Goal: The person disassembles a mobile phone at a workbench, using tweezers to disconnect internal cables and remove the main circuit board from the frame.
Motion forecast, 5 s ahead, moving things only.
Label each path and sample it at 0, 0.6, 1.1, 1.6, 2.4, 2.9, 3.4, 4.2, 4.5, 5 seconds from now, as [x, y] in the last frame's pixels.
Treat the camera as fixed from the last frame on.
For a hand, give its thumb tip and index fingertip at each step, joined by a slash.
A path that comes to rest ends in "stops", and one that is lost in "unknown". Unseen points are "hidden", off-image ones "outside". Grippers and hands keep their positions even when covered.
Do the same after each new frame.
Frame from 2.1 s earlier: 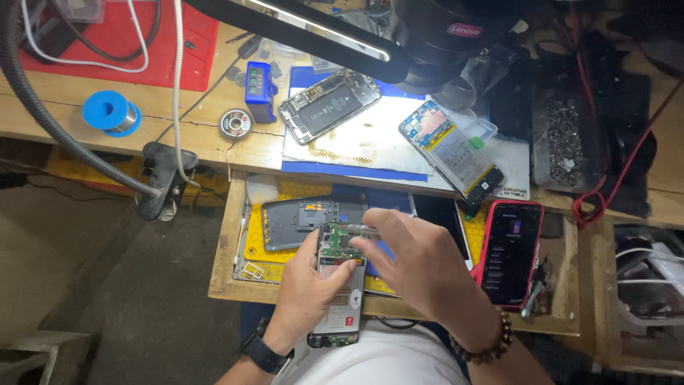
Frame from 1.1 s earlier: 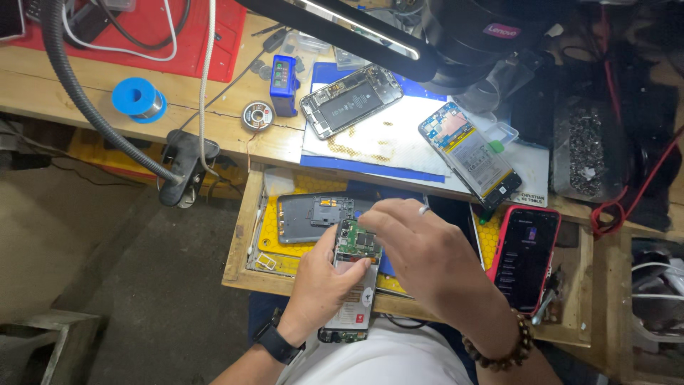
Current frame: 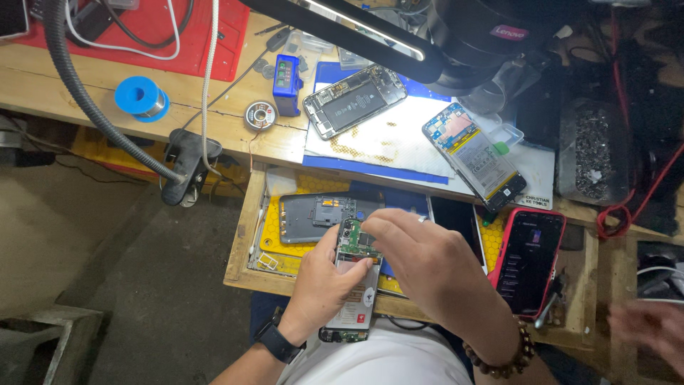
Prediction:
opened phone with silver battery: [351, 284] [346, 282] [301, 287] [308, 281] [346, 278] [345, 276] [345, 276] [342, 272] [342, 276] [346, 277]
green main circuit board: [357, 240] [353, 235] [306, 231] [305, 229] [347, 233] [347, 230] [348, 231] [343, 226] [343, 229] [354, 237]
silver screwdriver with red cap: hidden [379, 219] [347, 228] [385, 237] [418, 249] [384, 256] stops
metal tweezers: [431, 209] [431, 209] [431, 209] [431, 209] [431, 209] [431, 209] [431, 209] [431, 209] [431, 209] [412, 239]
left hand: [369, 260]/[361, 234] [361, 256]/[356, 232] [306, 250]/[320, 226] [312, 247]/[316, 226] [358, 254]/[354, 227] [358, 253]/[353, 225] [358, 253]/[354, 226] [352, 251]/[347, 222] [352, 252]/[347, 225] [360, 259]/[354, 223]
right hand: [376, 249]/[372, 224] [399, 241]/[401, 227] [365, 247]/[361, 239] [396, 248]/[405, 242] [412, 259]/[422, 248] [382, 257]/[376, 242] [383, 251]/[384, 239] [421, 284]/[419, 278] [403, 293]/[402, 283] [404, 251]/[421, 247]

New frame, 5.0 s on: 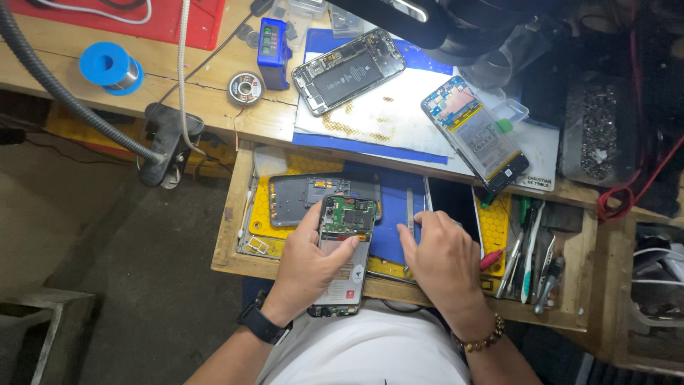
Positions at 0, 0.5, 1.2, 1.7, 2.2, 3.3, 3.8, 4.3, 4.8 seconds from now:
metal tweezers: [410, 218] [439, 223] [440, 209] [448, 212] [435, 222] [419, 201] [388, 193] [391, 176] [385, 197]
left hand: [356, 239]/[349, 202] [354, 238]/[350, 203] [353, 240]/[349, 207] [353, 241]/[349, 207] [353, 240]/[350, 206] [356, 243]/[352, 205] [359, 250]/[357, 208] [359, 253]/[360, 210] [359, 247]/[358, 214]
right hand: [401, 230]/[419, 225] [438, 225]/[438, 212] [427, 214]/[435, 201] [429, 218]/[438, 204] [406, 226]/[420, 212] [409, 207]/[417, 194] [383, 204]/[387, 192] [392, 189]/[392, 176] [383, 201]/[386, 186]

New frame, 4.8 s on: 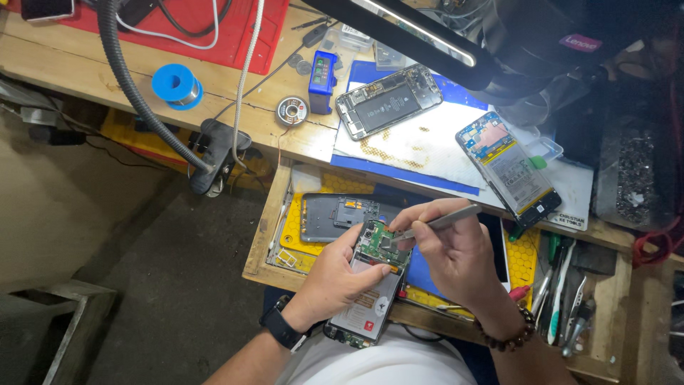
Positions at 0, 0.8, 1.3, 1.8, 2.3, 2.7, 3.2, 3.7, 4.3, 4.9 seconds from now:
green main circuit board: [385, 243] [380, 247] [380, 254] [390, 258] [390, 249] [392, 248] [396, 247] [400, 246] [422, 235] [405, 252]
metal tweezers: [438, 222] [405, 230] [366, 202] [357, 194] [441, 177] [450, 274] [447, 309] [470, 294] [504, 266] [461, 300]
left hand: [388, 269]/[389, 237] [388, 271]/[391, 240] [392, 274]/[390, 242] [392, 275]/[387, 243] [384, 267]/[391, 239] [384, 266]/[392, 243] [383, 267]/[392, 241] [387, 269]/[393, 235] [387, 266]/[373, 208] [383, 264]/[384, 262]
right hand: [417, 227]/[421, 213] [383, 238]/[392, 229] [358, 222]/[370, 213] [348, 211]/[358, 205] [402, 196]/[395, 194] [402, 284]/[416, 255] [411, 278]/[410, 264] [415, 271]/[422, 259] [440, 257]/[447, 243] [417, 276]/[428, 264]

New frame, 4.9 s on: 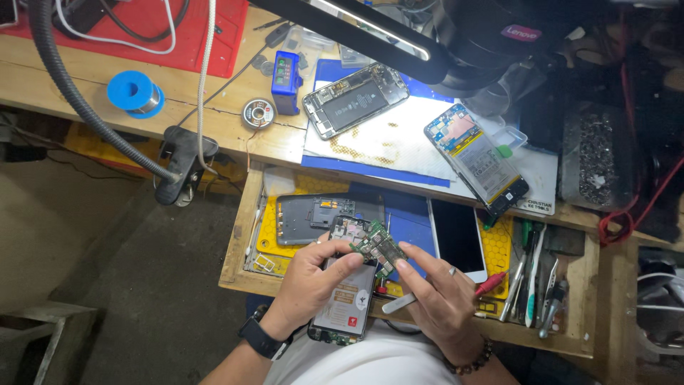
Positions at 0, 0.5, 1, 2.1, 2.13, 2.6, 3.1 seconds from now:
green main circuit board: [379, 248] [391, 241] [386, 239] [380, 245] [380, 245] [385, 251] [412, 229]
metal tweezers: [404, 302] [422, 286] [439, 250] [400, 241] [398, 241] [403, 253] [403, 253]
left hand: [358, 262]/[360, 260] [361, 264]/[363, 256] [360, 256]/[363, 246] [357, 256]/[357, 256] [357, 257]/[357, 255] [361, 262]/[361, 258] [360, 265]/[351, 212]
right hand: [393, 272]/[400, 259] [406, 260]/[414, 250] [405, 254]/[403, 247] [415, 256]/[417, 235] [413, 257]/[415, 236] [416, 255]/[417, 234] [426, 244]/[429, 228]

